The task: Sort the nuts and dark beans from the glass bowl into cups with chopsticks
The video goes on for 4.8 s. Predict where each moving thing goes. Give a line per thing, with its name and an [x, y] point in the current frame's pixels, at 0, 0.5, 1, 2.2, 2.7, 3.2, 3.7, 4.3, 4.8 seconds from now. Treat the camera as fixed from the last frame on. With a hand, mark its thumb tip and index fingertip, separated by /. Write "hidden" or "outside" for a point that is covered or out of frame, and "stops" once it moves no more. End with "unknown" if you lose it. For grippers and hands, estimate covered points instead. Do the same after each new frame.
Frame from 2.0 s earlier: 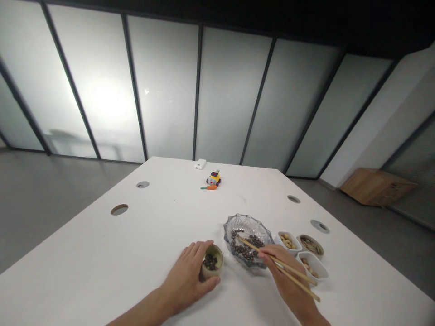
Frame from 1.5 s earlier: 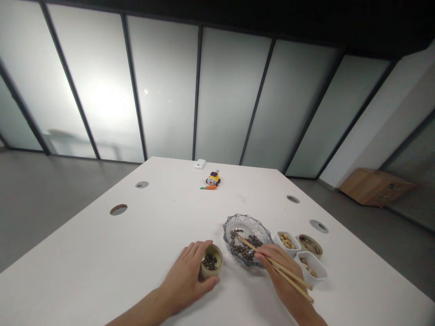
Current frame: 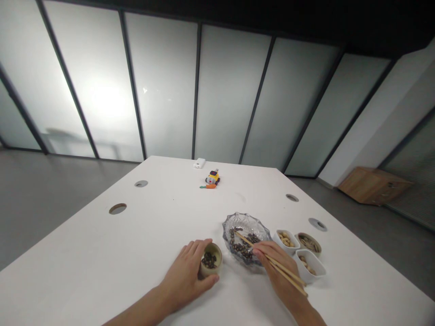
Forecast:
pair of wooden chopsticks: [271, 260] [271, 260] [278, 261] [282, 266] [281, 261] [281, 263] [282, 264] [284, 266] [278, 266]
right hand: [256, 252]/[251, 251] [256, 251]/[251, 251] [261, 250]/[256, 248] [266, 255]/[262, 254] [264, 250]/[263, 254] [264, 253]/[261, 256] [265, 253]/[263, 255] [267, 253]/[264, 258] [259, 257]/[257, 254]

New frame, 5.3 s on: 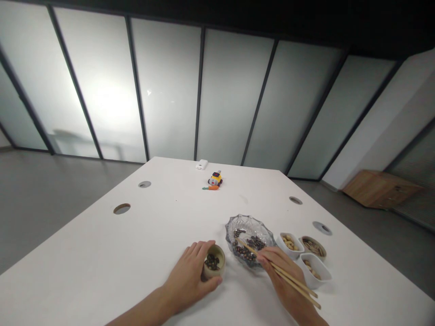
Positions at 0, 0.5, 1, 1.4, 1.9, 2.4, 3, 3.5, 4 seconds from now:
pair of wooden chopsticks: [277, 269] [274, 267] [273, 264] [272, 263] [271, 263] [272, 264] [269, 264] [271, 264] [282, 265]

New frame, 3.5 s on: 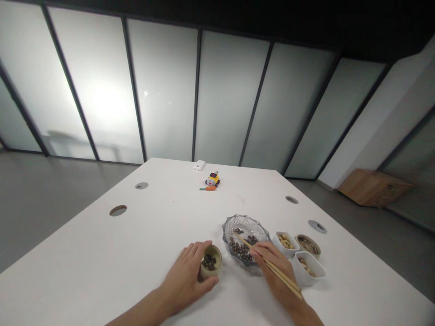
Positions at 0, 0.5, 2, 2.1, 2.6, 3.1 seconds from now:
pair of wooden chopsticks: [267, 263] [278, 263] [258, 288] stops
right hand: [254, 253]/[247, 254] [264, 253]/[256, 262] [242, 283]/[238, 281] [241, 280]/[237, 280] [241, 277]/[236, 281] [246, 281]/[240, 283]

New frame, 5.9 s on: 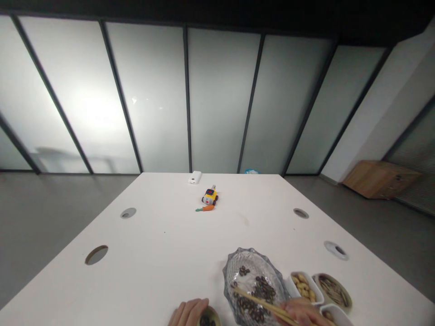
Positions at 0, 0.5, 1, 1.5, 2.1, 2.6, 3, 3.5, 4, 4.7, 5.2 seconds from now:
pair of wooden chopsticks: hidden hidden [283, 312] outside outside outside outside [290, 321] outside outside outside

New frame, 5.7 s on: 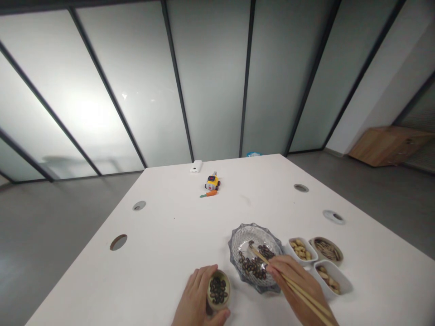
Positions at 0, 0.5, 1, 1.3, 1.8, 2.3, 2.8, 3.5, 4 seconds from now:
pair of wooden chopsticks: [290, 283] [291, 283] [305, 291] [293, 278] [293, 278] [295, 281] [309, 282] [294, 277] [292, 278]
right hand: [270, 269]/[265, 269] [273, 270]/[266, 267] [279, 276]/[273, 279] [274, 266]/[270, 263] [273, 266]/[269, 263] [277, 266]/[270, 264] [284, 267]/[278, 269] [275, 265]/[271, 262] [274, 266]/[268, 263]

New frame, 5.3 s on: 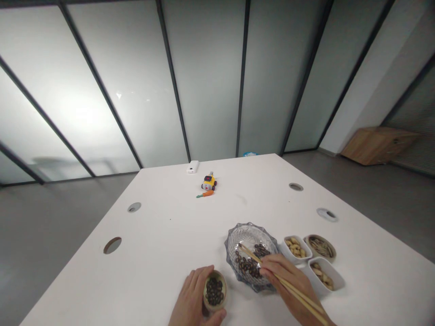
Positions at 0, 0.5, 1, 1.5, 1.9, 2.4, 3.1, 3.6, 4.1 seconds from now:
pair of wooden chopsticks: [284, 283] [301, 279] [282, 284] [284, 285] [281, 288] [280, 288] [282, 281] [281, 283] [285, 279]
right hand: [263, 272]/[259, 271] [279, 268]/[272, 270] [265, 277]/[260, 278] [265, 287]/[259, 279] [262, 288]/[257, 279] [261, 280]/[255, 281] [262, 271]/[258, 270] [262, 273]/[257, 269] [267, 268]/[262, 265]

